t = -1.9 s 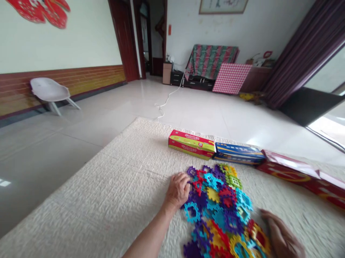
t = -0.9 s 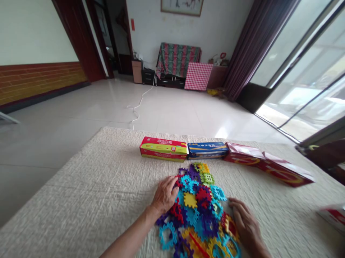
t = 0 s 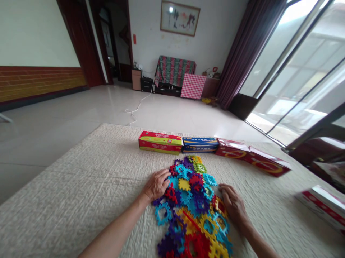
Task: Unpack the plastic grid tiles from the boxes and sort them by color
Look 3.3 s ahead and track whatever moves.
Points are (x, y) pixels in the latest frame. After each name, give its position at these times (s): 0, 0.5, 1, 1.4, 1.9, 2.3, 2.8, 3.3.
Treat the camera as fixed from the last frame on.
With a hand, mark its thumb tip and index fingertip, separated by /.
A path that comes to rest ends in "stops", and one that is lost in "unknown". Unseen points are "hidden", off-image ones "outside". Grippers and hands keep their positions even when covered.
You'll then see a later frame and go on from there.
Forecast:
pile of colorful plastic tiles: (191, 206) (190, 206) (196, 211) (200, 219) (205, 211) (205, 208) (204, 206) (204, 205)
left hand: (168, 180)/(172, 174) (166, 182)/(170, 175) (177, 187)/(175, 178) (183, 202)/(180, 186) outside/(188, 237) outside/(195, 225) outside/(198, 221) (194, 232)/(188, 209)
right hand: (224, 190)/(218, 190) (223, 191)/(217, 185) (221, 194)/(217, 185) (228, 209)/(223, 194) outside/(194, 256) outside/(209, 250) outside/(208, 246) outside/(204, 243)

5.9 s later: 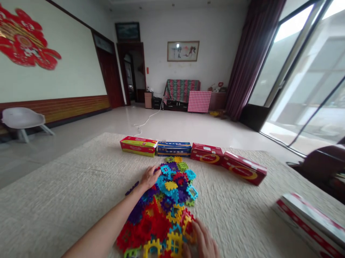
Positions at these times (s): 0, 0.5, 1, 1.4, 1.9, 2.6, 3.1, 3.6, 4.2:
pile of colorful plastic tiles: (163, 204) (163, 207) (160, 211) (158, 211) (165, 209) (173, 204) (174, 201) (174, 201) (167, 199)
yellow open-frame tile: hidden hidden hidden hidden hidden (187, 220) (187, 220) (187, 220) (183, 213)
left hand: (158, 171)/(157, 168) (145, 183)/(146, 178) (127, 210)/(129, 200) (141, 223)/(139, 209) (148, 219)/(146, 205) (152, 207)/(146, 197) (153, 207)/(148, 197) (175, 197)/(175, 190) (170, 226)/(175, 210)

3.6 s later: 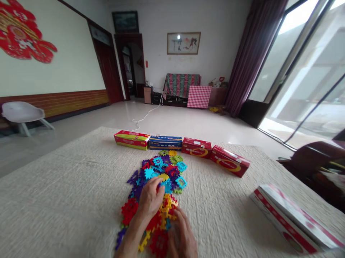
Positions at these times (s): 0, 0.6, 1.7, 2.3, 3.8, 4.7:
yellow open-frame tile: (170, 204) (168, 200) (176, 199) (201, 175) (192, 178) (192, 178)
left hand: (159, 186)/(161, 180) (154, 210)/(159, 196) (163, 209)/(170, 194) (157, 169)/(163, 169) (164, 179)/(167, 175) (162, 179)/(167, 173)
right hand: (175, 231)/(174, 211) (170, 217)/(168, 206) (169, 206)/(174, 199) (202, 174)/(205, 172) (190, 186)/(191, 176) (165, 180)/(166, 176)

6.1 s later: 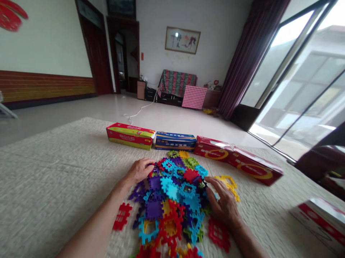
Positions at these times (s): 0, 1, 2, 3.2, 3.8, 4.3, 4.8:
solid yellow tile: (168, 206) (168, 206) (168, 206) (174, 214) (188, 198) (230, 187) (238, 194)
left hand: (154, 164)/(157, 162) (155, 164)/(159, 164) (158, 165)/(160, 167) (163, 171)/(167, 169) (163, 171)/(167, 169) (162, 170)/(167, 169) (162, 168)/(166, 166)
right hand: (208, 189)/(205, 181) (204, 190)/(201, 180) (201, 198)/(195, 189) (188, 224)/(176, 212) (193, 196)/(193, 194) (223, 181)/(222, 173) (167, 224)/(164, 212)

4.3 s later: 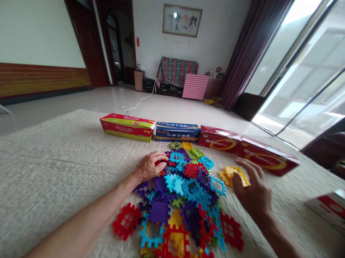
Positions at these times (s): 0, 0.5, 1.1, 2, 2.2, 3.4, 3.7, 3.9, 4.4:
solid yellow tile: (241, 179) (265, 187) stops
right hand: (234, 174)/(233, 165) (172, 223)/(168, 211) (163, 213)/(168, 209) (186, 195)/(185, 201) (196, 190)/(191, 191) (200, 186)/(198, 189) (197, 190)/(194, 192) (199, 190)/(196, 193) (190, 205)/(184, 201)

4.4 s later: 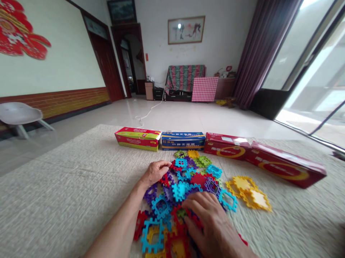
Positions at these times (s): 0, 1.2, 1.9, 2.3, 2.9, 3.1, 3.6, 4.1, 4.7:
red open-frame tile: (181, 215) (226, 176) (244, 179) (252, 182) (269, 188) stops
golden yellow tile: (193, 154) (193, 154) (193, 154) (193, 154) (193, 154) (193, 154) (193, 154) (193, 153) (228, 166)
right hand: (189, 215)/(183, 211) (220, 181)/(226, 174) (245, 203)/(226, 181) (240, 197)/(228, 184) (231, 189)/(223, 178) (212, 174)/(209, 166) (207, 164)/(205, 168) (192, 155)/(194, 151) (232, 174)/(231, 173)

